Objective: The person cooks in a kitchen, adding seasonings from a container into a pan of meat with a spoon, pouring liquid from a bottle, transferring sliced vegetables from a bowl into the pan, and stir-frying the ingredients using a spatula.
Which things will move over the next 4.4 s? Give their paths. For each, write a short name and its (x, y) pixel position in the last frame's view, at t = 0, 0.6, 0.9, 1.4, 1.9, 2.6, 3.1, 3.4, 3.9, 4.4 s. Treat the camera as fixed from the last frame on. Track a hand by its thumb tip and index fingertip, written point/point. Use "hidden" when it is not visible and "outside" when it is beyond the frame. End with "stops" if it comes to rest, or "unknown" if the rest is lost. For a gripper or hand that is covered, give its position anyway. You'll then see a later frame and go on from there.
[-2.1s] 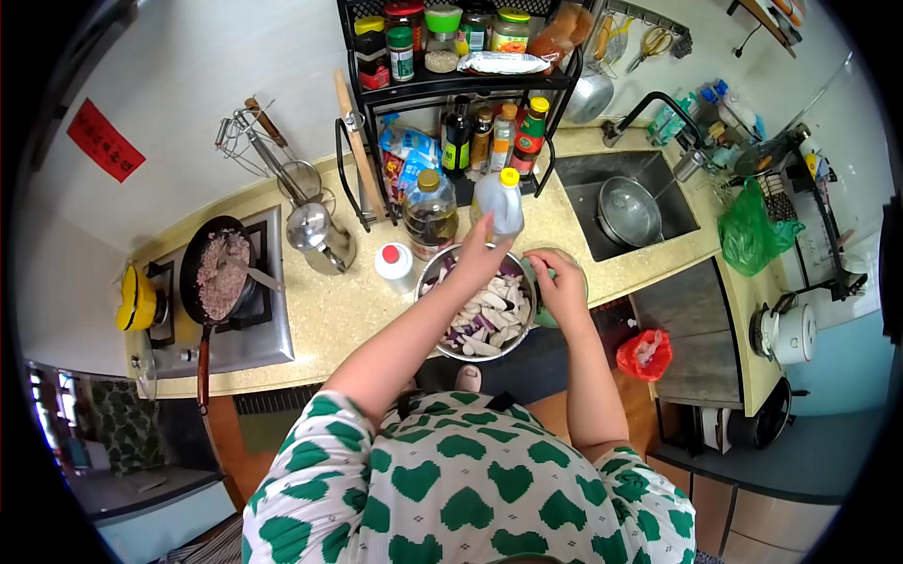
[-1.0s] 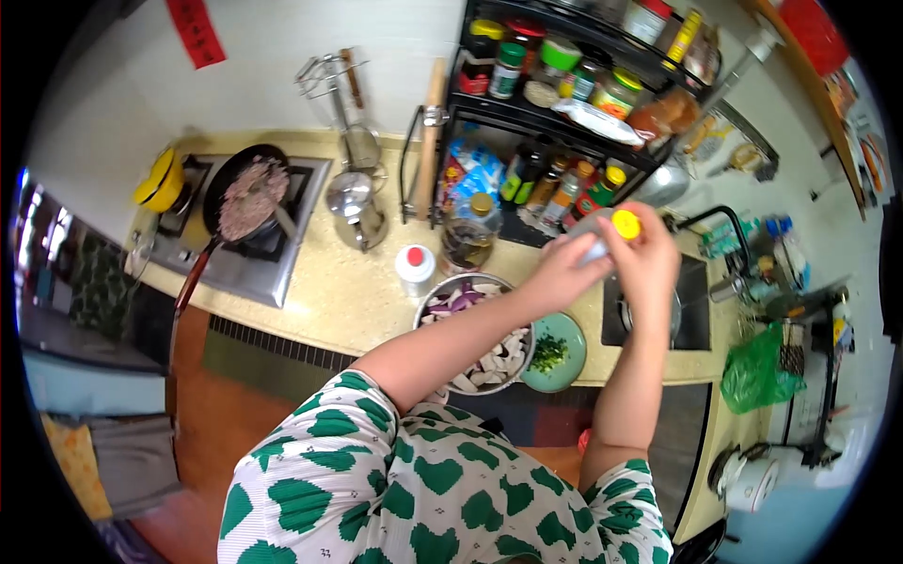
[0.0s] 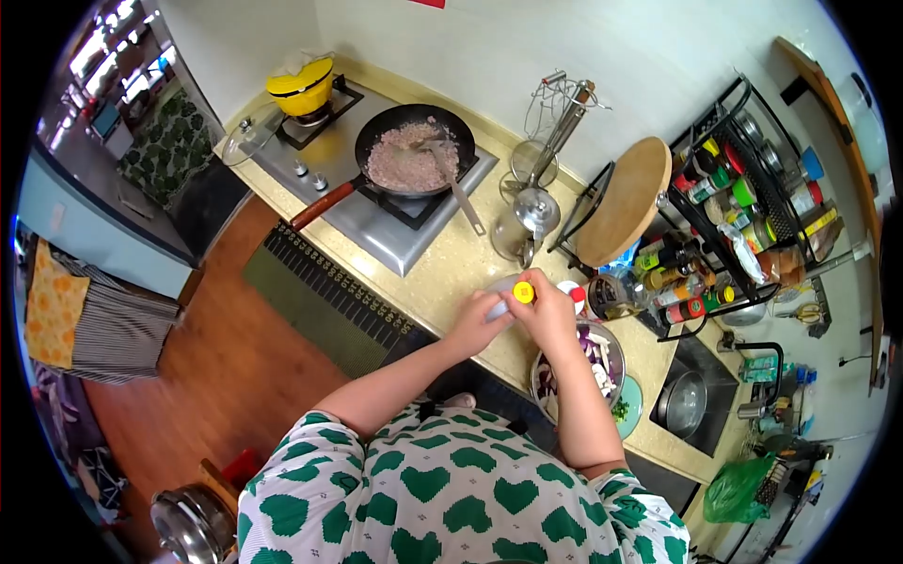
left hand: (512, 317)/(510, 299) (453, 415)/(433, 402) outside outside outside unknown
right hand: (507, 295)/(525, 281) (485, 370)/(485, 358) (438, 555)/(434, 553) outside outside unknown

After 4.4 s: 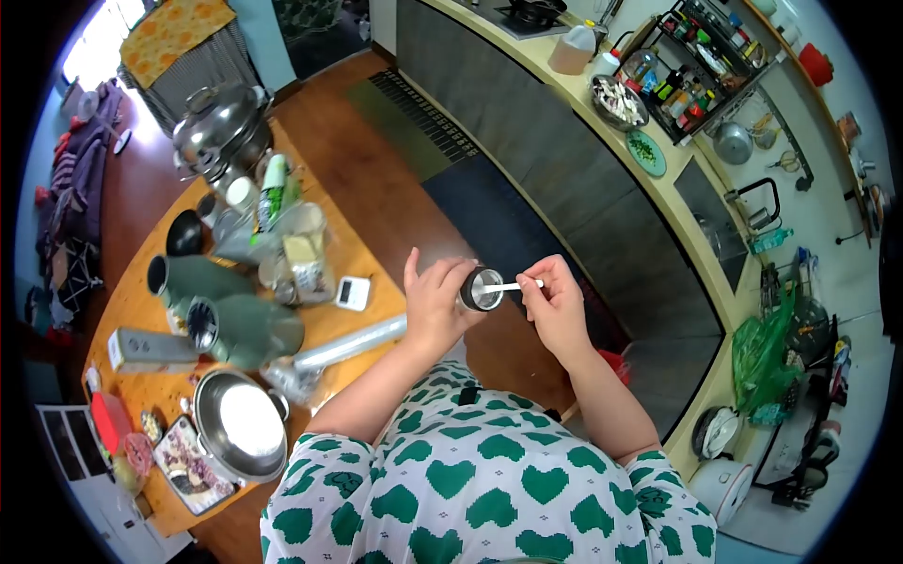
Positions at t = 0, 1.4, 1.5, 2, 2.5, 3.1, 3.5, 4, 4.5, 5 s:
small glass seasoning jar: (481, 289) (513, 3) outside outside outside outside outside outside outside (536, 7)
small white spoon: (504, 288) outside outside outside outside outside outside outside outside outside
left hand: (481, 307)/(473, 266) (522, 6)/outside outside outside outside outside outside outside outside (535, 10)/(539, 4)
right hand: (521, 278)/(528, 279) outside outside outside outside outside outside outside outside (559, 3)/(565, 5)

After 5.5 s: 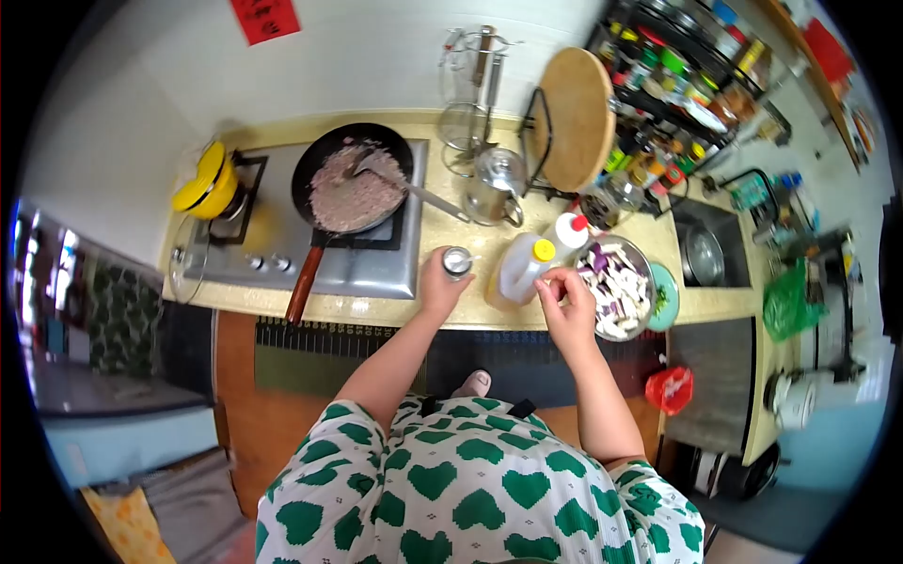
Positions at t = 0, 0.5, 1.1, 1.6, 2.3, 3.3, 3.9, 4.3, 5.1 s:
metal spatula: (409, 188) (405, 184) (402, 193) (383, 172) (387, 198) (368, 191) (364, 192) (363, 190) (371, 186)
left hand: (471, 275)/(449, 250) (380, 298)/(365, 269) (319, 283)/(308, 278) stops
right hand: (537, 285)/(546, 280) (429, 215)/(431, 186) (399, 191)/(403, 193) (369, 183)/(372, 179) (387, 191)/(387, 190) (366, 202)/(368, 200) (370, 192)/(366, 191) (364, 188)/(364, 188) (377, 188)/(376, 186)

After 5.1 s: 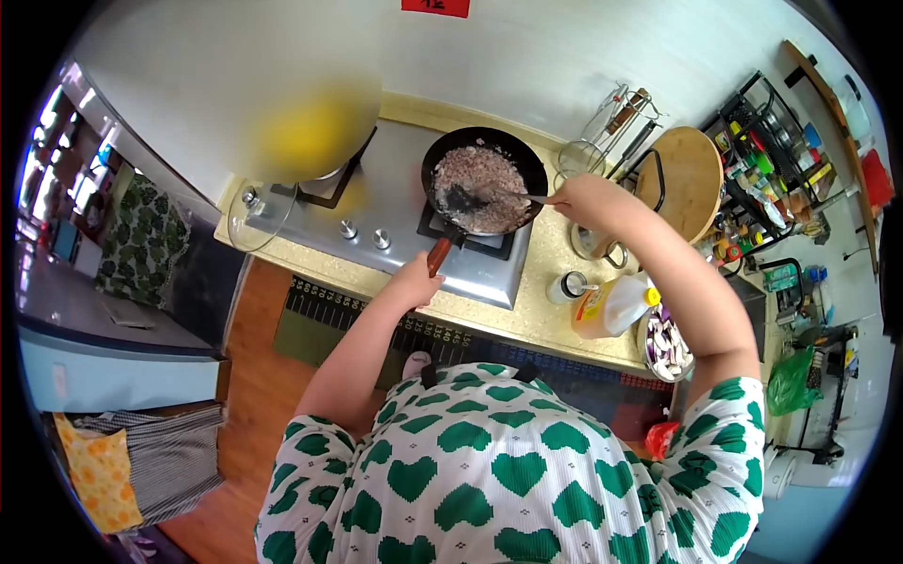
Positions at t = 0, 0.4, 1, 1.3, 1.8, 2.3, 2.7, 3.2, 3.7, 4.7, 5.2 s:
metal spatula: (511, 196) (528, 208) (528, 200) (518, 183) (511, 192) (514, 189) (514, 184) (512, 186) (544, 197) (488, 176) (544, 186)
right hand: (560, 210)/(552, 206) (578, 220)/(571, 217) (592, 218)/(581, 213) (558, 206)/(557, 204) (546, 214)/(542, 208) (552, 213)/(546, 207) (554, 211)/(550, 206) (546, 208)/(539, 200) (599, 216)/(591, 211) (535, 191)/(522, 183) (593, 194)/(589, 192)

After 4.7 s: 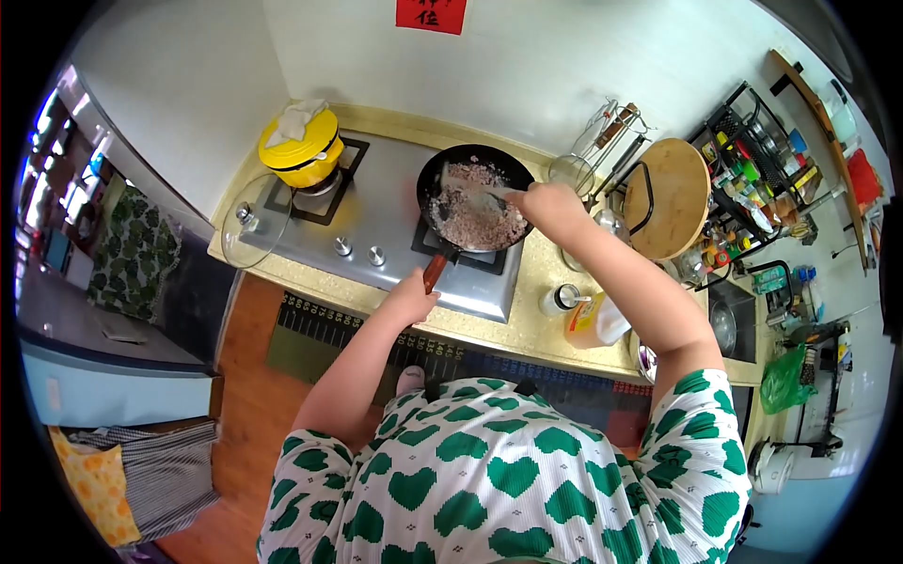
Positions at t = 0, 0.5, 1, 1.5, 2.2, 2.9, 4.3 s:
metal spatula: (484, 193) (539, 203) (535, 219) (493, 208) (539, 212) (521, 207) (521, 222)
right hand: (529, 208)/(516, 200) (586, 209)/(582, 207) (570, 221)/(576, 220) (527, 234)/(523, 227) (595, 185)/(593, 184) (557, 210)/(561, 205) (564, 219)/(564, 210)

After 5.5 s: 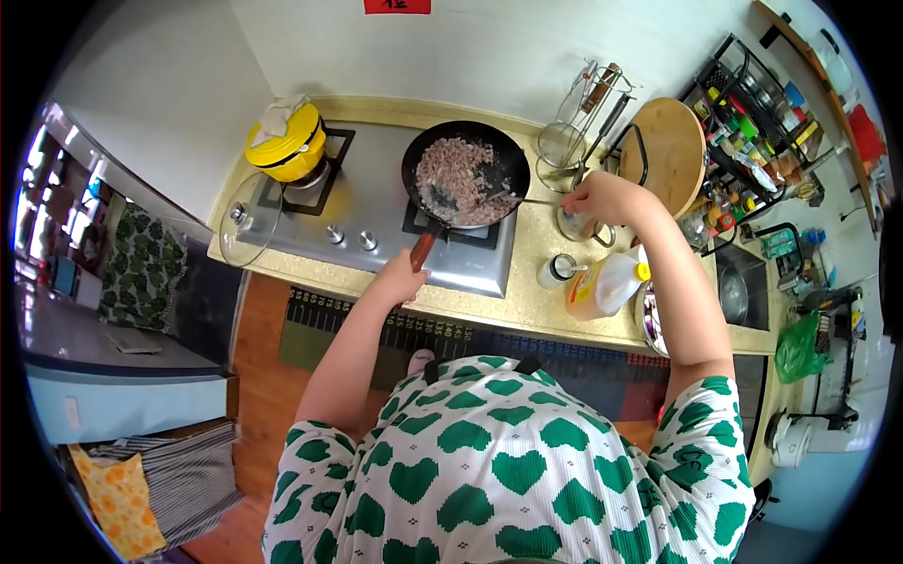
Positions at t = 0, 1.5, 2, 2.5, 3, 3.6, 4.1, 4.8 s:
metal spatula: (526, 200) (492, 161) (515, 171) (520, 170) (516, 180) (503, 179) (533, 185) (501, 181)
right hand: (570, 210)/(568, 206) (532, 176)/(530, 173) (550, 194)/(553, 195) (558, 191)/(561, 189) (544, 206)/(549, 210) (527, 209)/(530, 210) (552, 217)/(550, 208) (560, 196)/(546, 186)

